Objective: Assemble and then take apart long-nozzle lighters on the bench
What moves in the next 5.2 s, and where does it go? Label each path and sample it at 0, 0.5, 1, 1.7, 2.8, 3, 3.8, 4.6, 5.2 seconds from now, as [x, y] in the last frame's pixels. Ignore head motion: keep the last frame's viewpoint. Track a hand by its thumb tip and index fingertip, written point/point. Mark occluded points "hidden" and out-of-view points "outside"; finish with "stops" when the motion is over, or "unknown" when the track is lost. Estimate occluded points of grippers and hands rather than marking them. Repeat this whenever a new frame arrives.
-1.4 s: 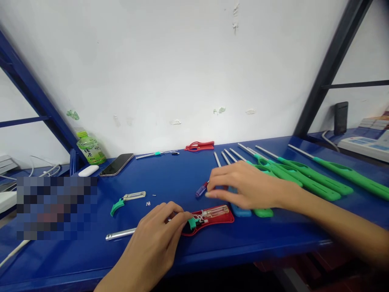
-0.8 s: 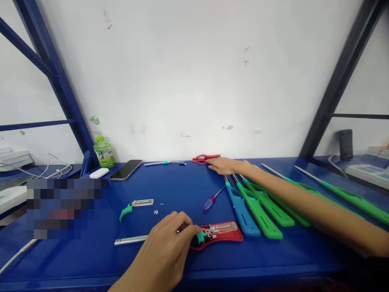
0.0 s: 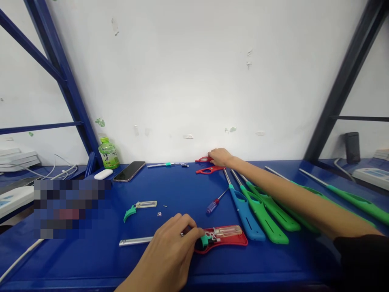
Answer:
red casing half with green switch: [209, 170] [209, 170] [209, 170] [211, 175] [206, 190] [205, 189] [194, 223] [198, 222] [205, 231]
red casing half: [205, 161] [205, 164] [205, 167] [203, 172] stops
left hand: [189, 236]/[206, 239] [189, 235]/[207, 237] [189, 235]/[207, 238] [191, 234]/[206, 228] [188, 235]/[202, 240] [189, 236]/[202, 240] [175, 225]/[185, 215] [176, 226]/[191, 221] [177, 233]/[188, 233]

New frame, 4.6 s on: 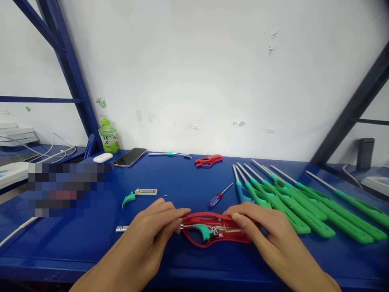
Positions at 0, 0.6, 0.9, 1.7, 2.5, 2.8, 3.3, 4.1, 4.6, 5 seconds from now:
red long-nozzle lighter body: [210, 234] [208, 238] [208, 238] [208, 237] [195, 235] [204, 239] [210, 242] [215, 246] [219, 243] [208, 234]
red casing half with green switch: [214, 218] [214, 230] [214, 230] [213, 231] [201, 230] [210, 234] [216, 239] [224, 243] [227, 242] [216, 238]
left hand: [177, 217]/[193, 214] [177, 224]/[188, 225] [178, 223]/[189, 226] [170, 222]/[184, 231] [162, 222]/[175, 224] [171, 223]/[182, 231] [168, 225]/[174, 226] [175, 223]/[187, 228] [180, 230]/[195, 229] [190, 238]/[202, 221]
right hand: [233, 216]/[222, 221] [225, 236]/[218, 223] [225, 239]/[217, 225] [225, 238]/[215, 230] [225, 238]/[218, 238] [218, 248]/[216, 233] [222, 253]/[213, 227] [232, 259]/[214, 230] [230, 252]/[218, 230] [231, 243]/[219, 228]

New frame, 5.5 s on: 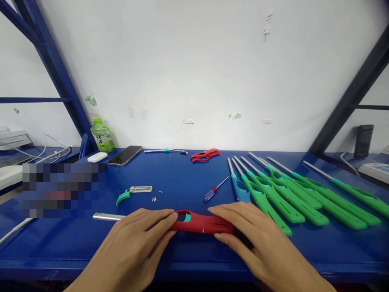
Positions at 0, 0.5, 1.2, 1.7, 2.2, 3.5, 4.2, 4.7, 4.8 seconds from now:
small purple-handled screwdriver: [215, 189] [215, 189] [210, 197] [211, 195] [200, 186] [230, 165] [240, 167] stops
left hand: [171, 226]/[181, 217] [152, 202]/[158, 198] [152, 196]/[150, 203] [149, 194]/[146, 202] [149, 192]/[147, 200] [215, 194]/[210, 204] [211, 197]/[209, 203] [213, 196]/[213, 202] [213, 197]/[213, 203]
right hand: [220, 234]/[209, 212] [231, 220]/[216, 213] [222, 195]/[207, 197] [220, 196]/[209, 197] [218, 198]/[199, 193] [234, 162]/[230, 139] [244, 164]/[248, 138] [243, 169]/[246, 144] [244, 170]/[246, 144]

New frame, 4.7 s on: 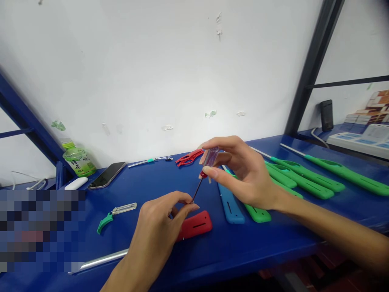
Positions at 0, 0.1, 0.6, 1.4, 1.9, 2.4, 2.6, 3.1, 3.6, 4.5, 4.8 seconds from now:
red long-nozzle lighter body: [184, 229] [184, 229] [184, 229] [149, 242] [150, 242] [149, 242] [149, 242] [192, 225] stops
small purple-handled screwdriver: [204, 173] [204, 173] [205, 174] [202, 194] stops
left hand: [192, 202]/[194, 207] [193, 203]/[194, 208] [195, 205]/[193, 209] [198, 213]/[204, 219] [199, 210]/[204, 217] [197, 207]/[205, 218] [197, 208]/[205, 220] [188, 230]/[195, 226] [189, 230]/[193, 231] stops
right hand: [205, 173]/[201, 149] [206, 173]/[200, 149] [208, 176]/[199, 151] [200, 196]/[182, 185] [200, 187]/[183, 188] [198, 194]/[184, 185] [200, 186]/[183, 185] [196, 197]/[188, 187] [199, 182]/[182, 179] [196, 185]/[181, 183] [200, 185]/[177, 181]

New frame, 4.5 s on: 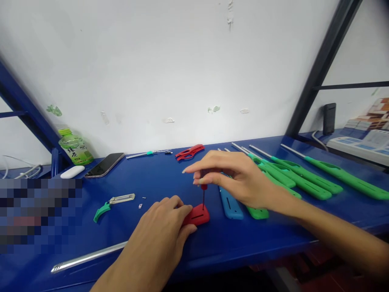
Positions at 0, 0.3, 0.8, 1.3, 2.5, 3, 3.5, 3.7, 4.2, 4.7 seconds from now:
red long-nozzle lighter body: [191, 217] [191, 217] [193, 217] [193, 218] [201, 216] [207, 196] [208, 192] [214, 194] [210, 206] [210, 206]
small purple-handled screwdriver: [204, 187] [205, 186] [205, 185] [206, 185] [232, 150] [240, 139] [237, 144] [233, 146] [203, 164] [184, 186]
left hand: [188, 222]/[191, 223] [188, 223]/[191, 224] [187, 222]/[191, 224] [189, 221]/[190, 223] [189, 226]/[196, 214] [240, 239]/[236, 233] [216, 224]/[215, 219] [205, 231]/[225, 215] [155, 158]/[154, 151] unknown
right hand: [199, 178]/[184, 175] [203, 178]/[180, 172] [197, 183]/[190, 178] [199, 186]/[184, 178] [238, 125]/[225, 121] [249, 114]/[235, 112] [243, 120]/[230, 119] [238, 124]/[225, 122] [203, 165]/[198, 167] [194, 199]/[185, 201]

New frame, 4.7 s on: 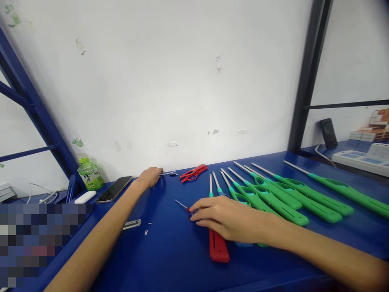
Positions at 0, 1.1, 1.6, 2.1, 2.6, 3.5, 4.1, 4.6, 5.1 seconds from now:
red casing half: [193, 172] [191, 173] [189, 177] [187, 179] [184, 182] stops
red casing half: [193, 175] [193, 175] [193, 175] [194, 180] [194, 186] [155, 257] [166, 251] stops
small purple-handled screwdriver: [189, 210] [156, 219] stops
metal nozzle tube with green collar and wires: hidden [124, 231] [118, 238] [118, 239] [117, 236] [81, 251] [113, 276] [116, 281] [116, 279]
right hand: [198, 224]/[190, 226] [196, 174]/[192, 168] [196, 180]/[192, 175] unknown

